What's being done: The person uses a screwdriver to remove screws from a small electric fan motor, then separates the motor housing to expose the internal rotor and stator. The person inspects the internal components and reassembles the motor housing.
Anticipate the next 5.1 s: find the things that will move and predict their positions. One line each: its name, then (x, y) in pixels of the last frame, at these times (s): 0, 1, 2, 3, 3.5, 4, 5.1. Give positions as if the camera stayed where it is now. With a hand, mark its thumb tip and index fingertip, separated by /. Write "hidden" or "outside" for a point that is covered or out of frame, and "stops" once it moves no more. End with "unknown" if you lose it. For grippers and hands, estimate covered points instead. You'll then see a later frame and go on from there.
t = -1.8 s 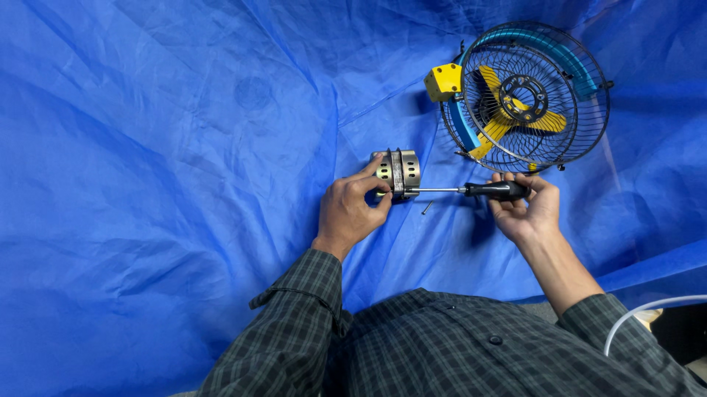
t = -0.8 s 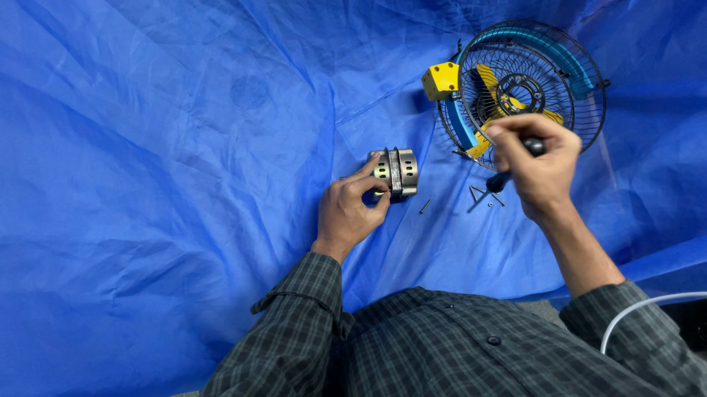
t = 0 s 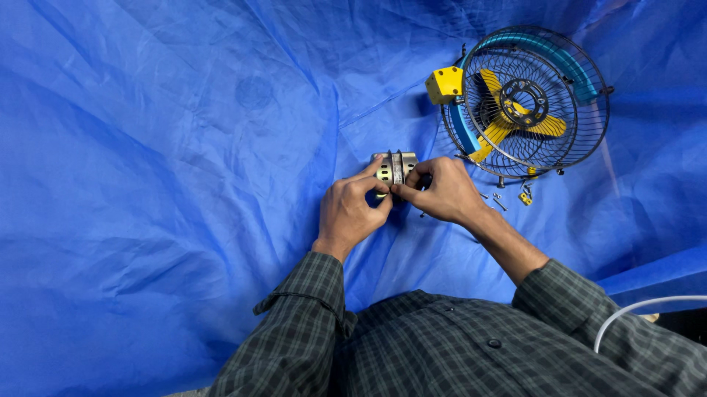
right hand: (397, 189)/(413, 192) (409, 197)/(412, 194) stops

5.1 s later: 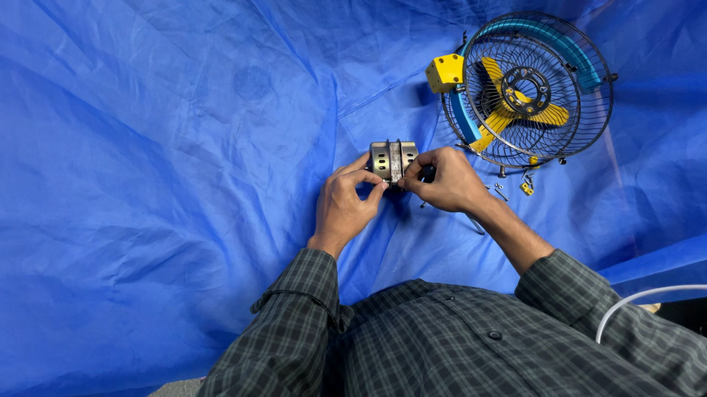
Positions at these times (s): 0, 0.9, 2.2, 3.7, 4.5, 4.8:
left hand: (385, 185)/(380, 184) (383, 183)/(379, 185) (365, 160)/(392, 156) (385, 165)/(382, 164) (386, 187)/(390, 178) (385, 190)/(390, 178)
right hand: (405, 185)/(410, 183) (404, 183)/(410, 182) (430, 163)/(427, 138) (431, 182)/(425, 179) (429, 178)/(417, 178) (424, 180)/(416, 179)

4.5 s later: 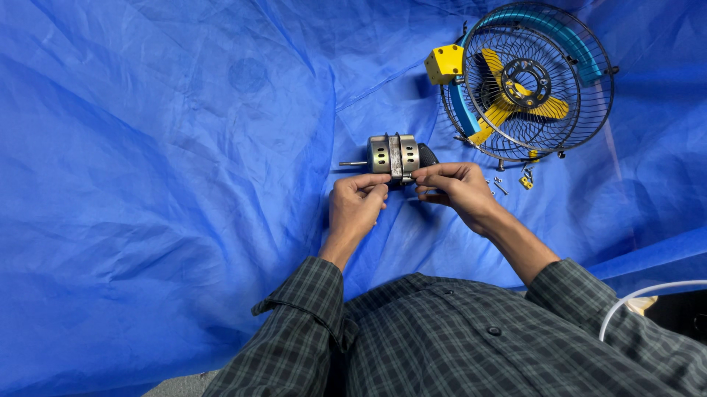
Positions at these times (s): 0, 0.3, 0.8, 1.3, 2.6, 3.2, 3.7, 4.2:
long steel screw: (404, 178) (406, 179) (410, 175) (430, 166) (456, 191) (477, 204) (489, 195) (495, 190)
left hand: (384, 187)/(388, 176) (384, 189)/(388, 177) (383, 185)/(387, 175) (384, 180)/(385, 169) (451, 181)/(443, 136) (387, 157)/(376, 131) (388, 157)/(382, 139) (372, 152)/(373, 140)
right hand: (428, 177)/(416, 176) (423, 179)/(415, 178) (423, 171)/(422, 175) (445, 165)/(445, 159) (521, 132)/(434, 125) (478, 160)/(480, 172) (511, 184)/(490, 174) (543, 181)/(497, 172)

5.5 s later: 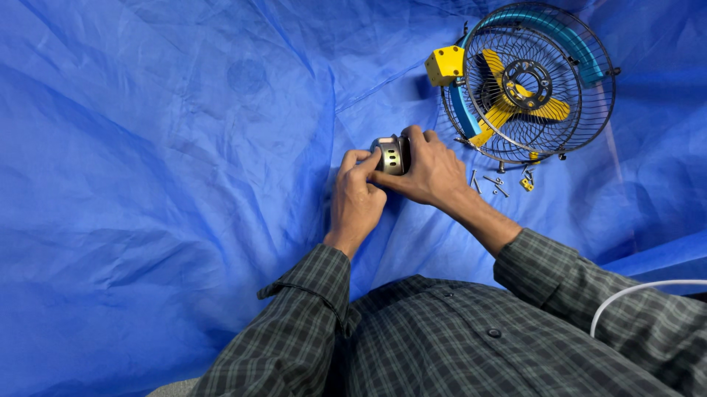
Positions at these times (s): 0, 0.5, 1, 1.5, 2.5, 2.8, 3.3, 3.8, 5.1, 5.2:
metal front motor housing cover: (388, 156) (398, 146) (395, 132) (385, 144) (385, 143) (387, 142) (386, 141) (385, 126) (424, 108) (423, 108)
metal rear motor housing cover: hidden (429, 148) (396, 162) (386, 166) (384, 167) (384, 168) (380, 164) (376, 160) (382, 155) (382, 155)
stator with copper windings: (405, 153) (418, 143) hidden hidden hidden hidden hidden hidden (385, 153) (385, 153)
left hand: (366, 185)/(378, 150) (374, 165)/(386, 151) (376, 130)/(381, 137) (375, 143)/(372, 139) (371, 140)/(356, 130) (357, 148)/(360, 134) (385, 173)/(364, 123) (387, 171)/(365, 128) (377, 165)/(365, 124) (375, 154)/(365, 123)
right hand: (372, 180)/(409, 140) (401, 153)/(420, 121) (408, 136)/(397, 117) (400, 150)/(390, 123) (393, 173)/(398, 108) (388, 176)/(396, 106) (391, 175)/(391, 112) (388, 165)/(391, 96) (460, 86)/(411, 119) (461, 83)/(412, 119)

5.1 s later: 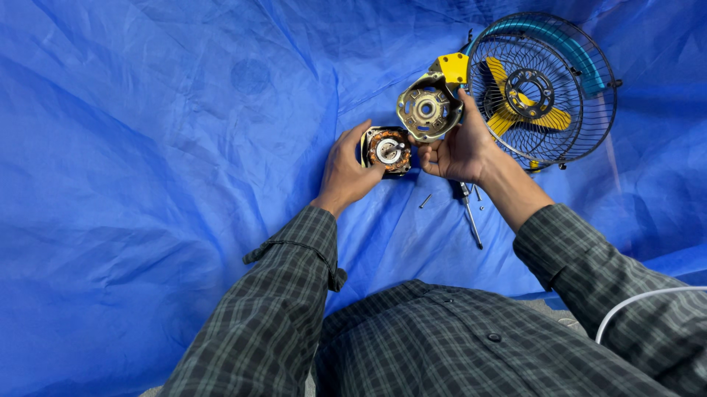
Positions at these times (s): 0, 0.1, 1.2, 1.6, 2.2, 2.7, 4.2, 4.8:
metal front motor housing cover: (428, 109) (427, 109) (340, 120) stops
stator with copper windings: (388, 151) (388, 151) (390, 151) (392, 153) (397, 152) (396, 156) (400, 153) (421, 132)
rotor with steel shaft: (388, 150) (388, 150) (390, 151) (392, 153) (398, 152) (396, 157) (401, 153) (424, 132)
left hand: (379, 162)/(369, 122) (378, 152)/(369, 121) (329, 127)/(321, 124) (327, 134)/(318, 137) (359, 145)/(358, 141) (366, 148)/(364, 146) (368, 158)/(363, 154) (367, 163)/(363, 161)
right hand: (464, 89)/(415, 119) (465, 86)/(415, 120) (395, 183)/(396, 120) (387, 183)/(391, 129) (396, 180)/(396, 128) (393, 183)/(401, 133) (403, 182)/(401, 133) (413, 162)/(422, 116)

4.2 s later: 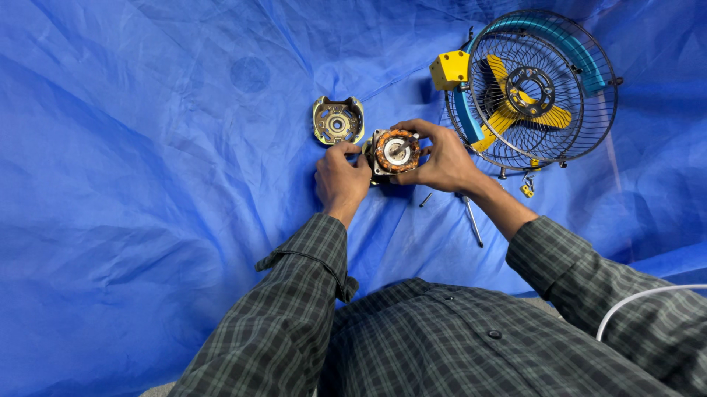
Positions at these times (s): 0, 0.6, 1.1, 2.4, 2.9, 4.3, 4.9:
metal rear motor housing cover: (384, 162) (383, 163) (384, 162) (381, 166) (381, 166) (394, 176) (394, 176)
stator with copper windings: (397, 151) (417, 130) (417, 134) (397, 147) (391, 155) (395, 159) (404, 150)
rotor with steel shaft: (398, 151) (420, 130) (420, 132) (398, 147) (392, 155) (394, 159) hidden
left hand: (364, 157)/(359, 153) (364, 162)/(360, 160) (369, 151)/(366, 143) (364, 171)/(363, 165) (366, 162)/(366, 162) (387, 160)/(368, 157) (392, 150)/(375, 143)
right hand: (400, 180)/(398, 131) (410, 160)/(418, 114) (430, 123)/(412, 128) (387, 173)/(397, 139) (389, 184)/(392, 136) (403, 157)/(405, 151) (408, 151)/(417, 139)

